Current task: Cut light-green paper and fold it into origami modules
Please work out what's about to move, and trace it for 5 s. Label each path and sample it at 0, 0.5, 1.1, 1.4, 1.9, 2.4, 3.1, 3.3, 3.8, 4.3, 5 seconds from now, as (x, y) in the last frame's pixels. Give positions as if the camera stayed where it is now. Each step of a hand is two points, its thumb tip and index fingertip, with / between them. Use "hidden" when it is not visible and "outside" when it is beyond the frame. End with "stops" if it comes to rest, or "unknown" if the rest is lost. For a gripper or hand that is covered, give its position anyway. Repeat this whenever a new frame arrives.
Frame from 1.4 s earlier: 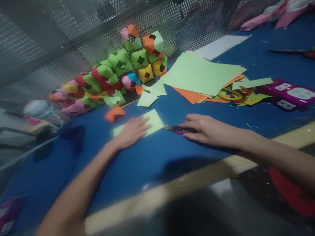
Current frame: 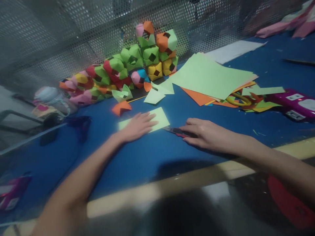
red and black utility knife: (183, 132) (180, 134) (177, 135) (177, 135) (179, 131) (173, 134) (171, 136) (171, 136) (170, 137) (165, 139) (163, 141)
right hand: (183, 137)/(178, 134) (179, 139)/(173, 134) (176, 141)/(170, 135) (178, 140)/(171, 133) (182, 135)/(175, 130) (177, 138)/(172, 134) (174, 140)/(169, 135) (174, 140)/(169, 136) (172, 142)/(167, 138) (168, 145)/(164, 140) (165, 147)/(162, 143)

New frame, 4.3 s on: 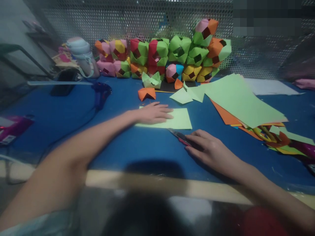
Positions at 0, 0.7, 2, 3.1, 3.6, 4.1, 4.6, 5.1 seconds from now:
red and black utility knife: (185, 139) (182, 140) (173, 140) (164, 139) (161, 138) (159, 138) (154, 138) (151, 138)
right hand: (188, 146)/(182, 140) (184, 147)/(179, 141) (175, 147)/(171, 141) (167, 146)/(164, 141) (165, 145)/(161, 140) (161, 144)/(158, 138) (157, 144)/(154, 138) (153, 143)/(150, 136)

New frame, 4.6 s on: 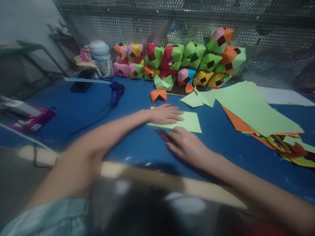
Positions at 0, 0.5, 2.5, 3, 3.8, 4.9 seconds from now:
red and black utility knife: (165, 136) (162, 136) hidden (250, 115) (251, 115) (265, 125)
left hand: (178, 123)/(184, 122) (177, 123)/(184, 122) (177, 122)/(181, 117) (175, 119)/(180, 115) (171, 125)/(172, 110) (162, 110)/(160, 110)

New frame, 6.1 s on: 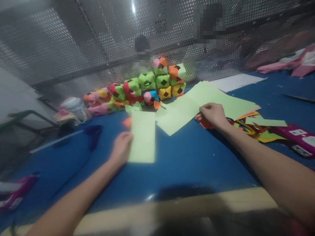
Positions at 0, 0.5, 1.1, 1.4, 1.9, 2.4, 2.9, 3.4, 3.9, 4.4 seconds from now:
light-green paper piece: (142, 137) (147, 143) (165, 143) (159, 152) (156, 156) (158, 158) (155, 151) stops
left hand: (134, 135)/(132, 136) (138, 140)/(135, 141) (152, 145)/(148, 141) (147, 141)/(146, 139) (147, 143)/(147, 143) (148, 146)/(153, 145) (144, 140)/(148, 141) (143, 141)/(147, 142) (142, 141)/(147, 141) (146, 162)/(148, 164)
right hand: (201, 111)/(199, 111) (202, 107)/(204, 105) (171, 129)/(174, 131) (170, 137)/(168, 139) (164, 156)/(165, 159) (167, 163)/(167, 165) (165, 159)/(164, 159) (163, 160)/(163, 161) stops

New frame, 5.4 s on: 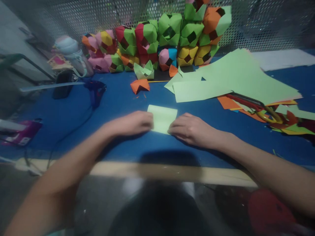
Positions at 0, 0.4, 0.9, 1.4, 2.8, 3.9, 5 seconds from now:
left hand: (152, 128)/(153, 133) (152, 128)/(151, 133) (166, 140)/(161, 139) (170, 148)/(166, 136) (176, 163)/(170, 139) (177, 163)/(173, 138) (177, 161)/(170, 140)
right hand: (173, 133)/(170, 135) (178, 132)/(172, 137) (176, 137)/(177, 140) unknown

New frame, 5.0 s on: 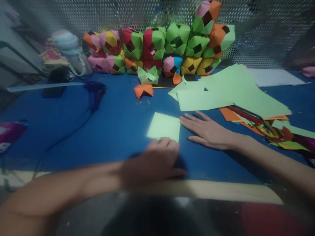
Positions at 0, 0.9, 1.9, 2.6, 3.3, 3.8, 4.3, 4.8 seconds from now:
red and black utility knife: (248, 115) (248, 115) (248, 115) (248, 115) (248, 115) (248, 115) (242, 109) (239, 105)
light-green paper piece: (164, 127) (165, 129) (164, 128) (163, 127) (163, 128) (164, 120) (167, 122) (167, 124)
left hand: (184, 174)/(175, 150) (185, 174)/(174, 149) (182, 160)/(171, 146) (157, 120)/(158, 111) (157, 120)/(159, 104) (153, 123)/(154, 122) (165, 136)/(158, 129) (166, 132)/(162, 112)
right hand: (187, 138)/(177, 121) (150, 132)/(146, 113) (169, 119)/(164, 112) (180, 119)/(173, 119) (178, 124)/(175, 123) (176, 124)/(174, 122) (236, 110)/(236, 113) (241, 113)/(236, 107)

